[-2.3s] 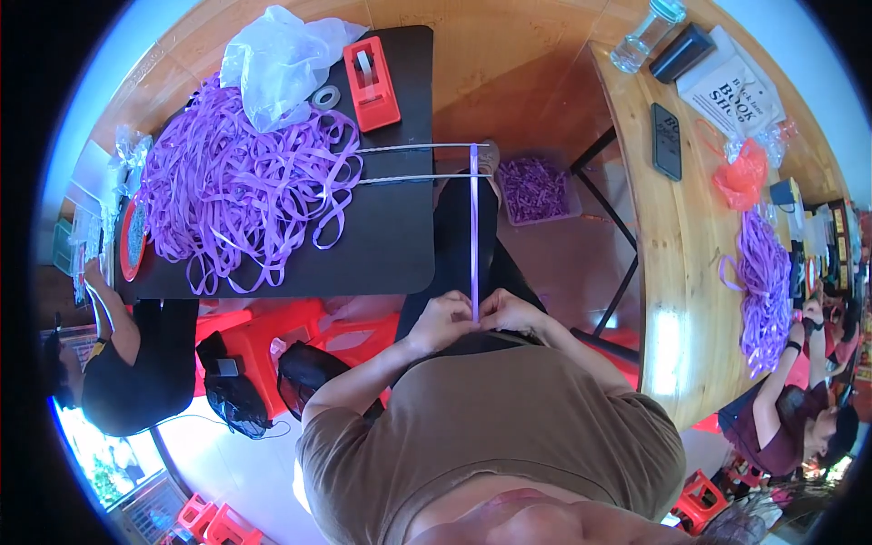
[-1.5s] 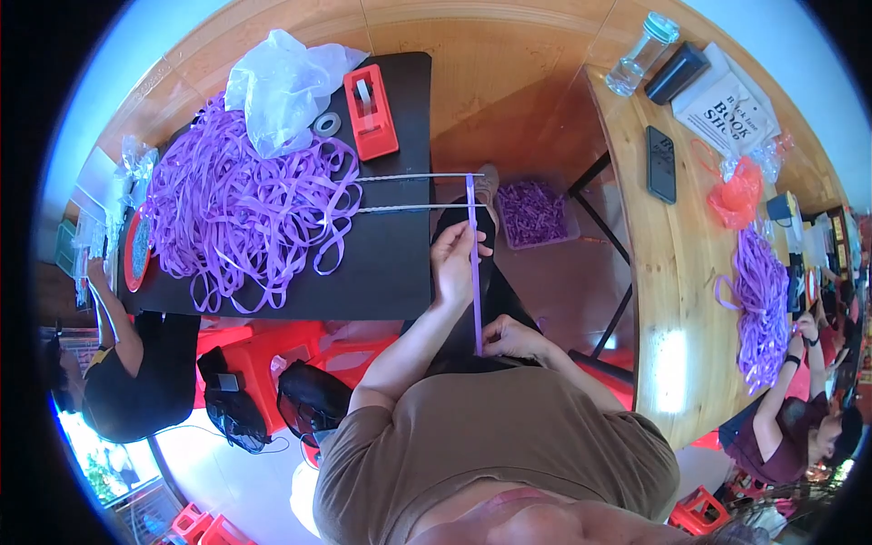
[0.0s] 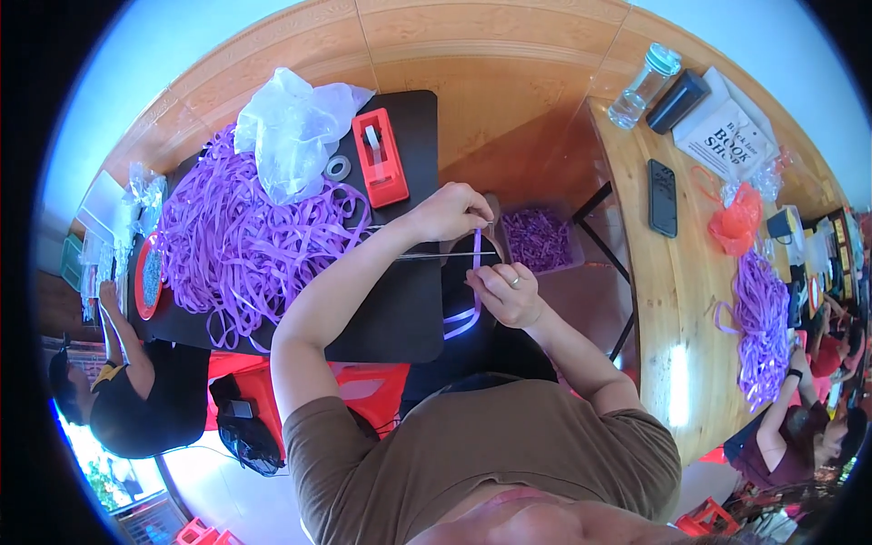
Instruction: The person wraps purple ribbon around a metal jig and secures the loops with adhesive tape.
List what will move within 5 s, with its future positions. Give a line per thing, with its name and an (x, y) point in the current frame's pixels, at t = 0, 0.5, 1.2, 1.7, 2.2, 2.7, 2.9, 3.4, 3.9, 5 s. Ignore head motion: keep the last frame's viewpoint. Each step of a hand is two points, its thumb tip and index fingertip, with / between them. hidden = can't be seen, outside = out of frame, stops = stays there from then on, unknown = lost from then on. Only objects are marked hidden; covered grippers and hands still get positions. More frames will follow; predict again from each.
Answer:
purple ribbon loop: (477, 266) (465, 261) (464, 263) (479, 266) (466, 213) (467, 213) (468, 210) (466, 212) (469, 235) (474, 264)
left hand: (483, 222)/(486, 216) (468, 225)/(470, 221) (466, 225)/(471, 215) (445, 352)/(454, 352) (493, 335)/(494, 316) (471, 239)/(454, 219) (472, 242)/(463, 226) (471, 243)/(462, 226) (467, 235)/(466, 220) (470, 257)/(478, 250)
right hand: (479, 284)/(476, 279) (468, 283)/(468, 283) (468, 293)/(465, 291) (472, 224)/(467, 221) (459, 200)/(463, 203) (464, 186)/(474, 192) (458, 181)/(468, 179) (449, 186)/(459, 177) (457, 223)/(463, 220) (486, 293)/(485, 294)

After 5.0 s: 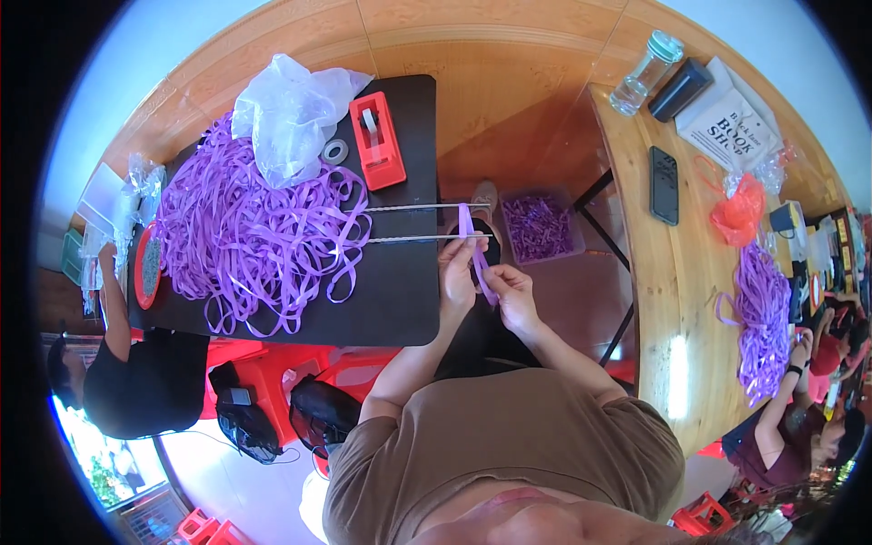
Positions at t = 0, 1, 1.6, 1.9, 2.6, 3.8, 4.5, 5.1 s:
purple ribbon loop: (473, 248) (468, 245) (466, 248) (465, 249) (465, 208) (465, 221) (464, 225) (470, 241)
left hand: (469, 241)/(477, 234) (474, 281)/(483, 280) (468, 314)/(473, 320) (471, 323)/(475, 327) (467, 233)/(455, 217) (466, 241)/(472, 237) (475, 250)/(473, 233) (473, 254)/(474, 238)
right hand: (485, 277)/(484, 279) (489, 295)/(485, 293) (469, 290)/(465, 286) (471, 296)/(462, 290) (455, 189)/(464, 192) (487, 242)/(485, 243) (492, 200)/(488, 196) (378, 147)/(382, 155)

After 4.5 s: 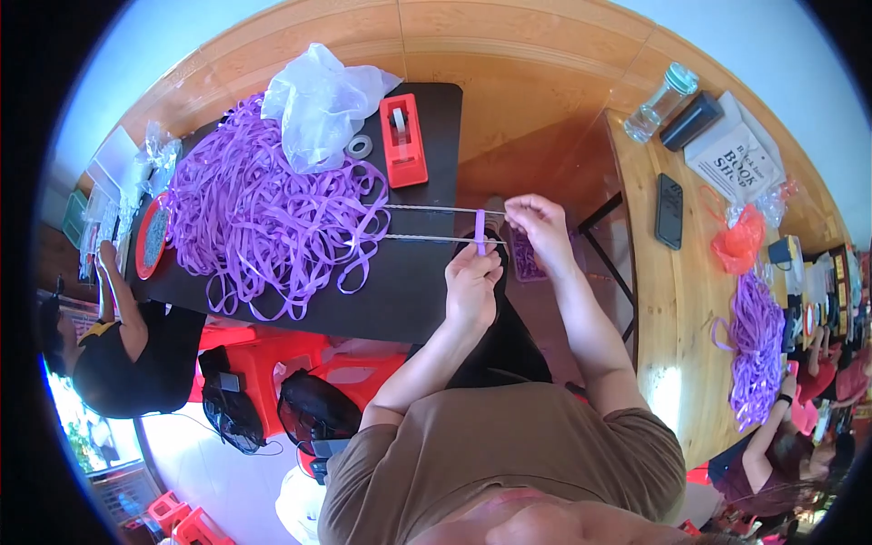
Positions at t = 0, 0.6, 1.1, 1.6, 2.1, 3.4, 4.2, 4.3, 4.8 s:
piece of clear tape: hidden hidden (407, 164) (430, 185) (484, 216) (483, 221) (482, 224) (483, 224) hidden
left hand: (488, 257)/(488, 240) (486, 259)/(489, 245) (490, 268)/(496, 244) (488, 274)/(496, 244) (482, 255)/(492, 244) (484, 276)/(493, 244) stops
right hand: (508, 210)/(505, 206) (404, 147)/(406, 156) (409, 173)/(413, 178) (432, 182)/(434, 182) (493, 226)/(498, 230) (486, 226)/(495, 233) (483, 228)/(496, 233) (482, 228)/(498, 233) (481, 226)/(499, 225)

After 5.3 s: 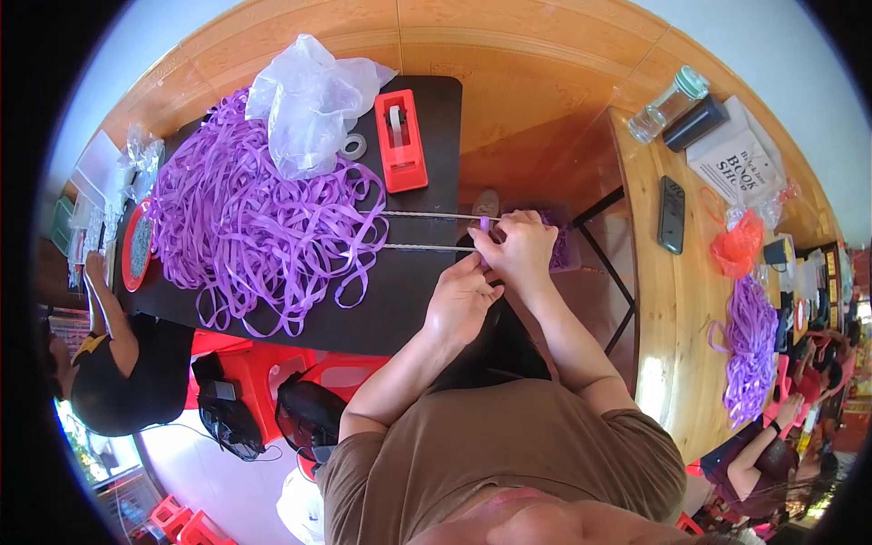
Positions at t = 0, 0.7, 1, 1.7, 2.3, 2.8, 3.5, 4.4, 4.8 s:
right hand: (478, 237)/(501, 236) (505, 235)/(502, 236) (497, 235)/(494, 234) (476, 233)/(467, 220) (495, 222)/(483, 204) (506, 203)/(471, 203) (511, 197)/(469, 198) (484, 226)/(472, 198) (499, 228)/(480, 203)

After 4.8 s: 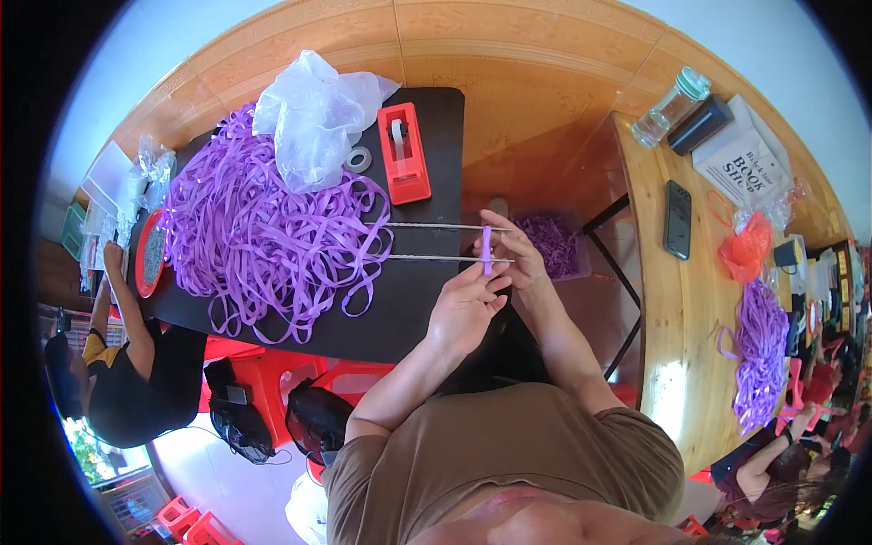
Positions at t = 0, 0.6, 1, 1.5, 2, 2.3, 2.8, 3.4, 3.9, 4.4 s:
purple ribbon loop: (486, 251) (486, 251) (486, 251) (484, 248) (563, 244) hidden hidden hidden hidden hidden
left hand: (484, 278)/(496, 258) (485, 277)/(495, 259) (484, 277)/(495, 259) (477, 285)/(487, 260) (478, 303)/(491, 273) (447, 311)/(457, 282) (440, 302)/(446, 283) (449, 306)/(457, 294) (454, 316)/(457, 309) (459, 325)/(464, 315)
right hand: (501, 237)/(483, 212) (481, 238)/(486, 215) (480, 236)/(483, 214) (478, 231)/(477, 221) (562, 225)/(561, 214) (580, 208)/(579, 211) (572, 268)/(579, 258) (568, 304)/(571, 295) (379, 291)/(373, 286) (360, 284)/(354, 284)

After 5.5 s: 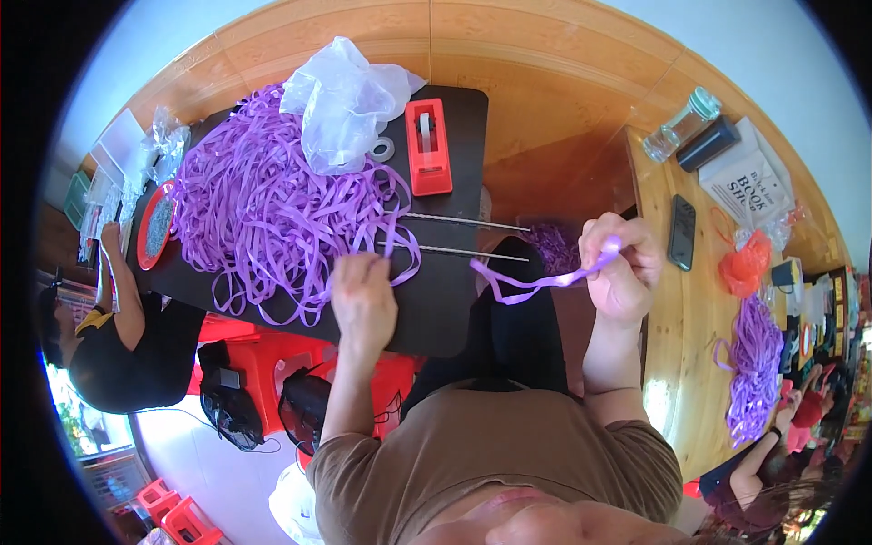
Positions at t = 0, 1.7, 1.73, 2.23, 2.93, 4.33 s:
purple ribbon loop: (548, 282) (505, 293) (505, 289) (496, 294) (509, 327) (498, 254)
left hand: (382, 276)/(386, 264) (451, 289)/(468, 281) (446, 274)/(464, 263) (476, 247)/(493, 236) (507, 301)/(518, 303) (244, 231)/(250, 219)
right hand: (605, 260)/(610, 251) (554, 272)/(556, 269) (551, 275)/(554, 272) (527, 332)/(531, 323) (526, 309)/(528, 293) (708, 279)/(706, 274)

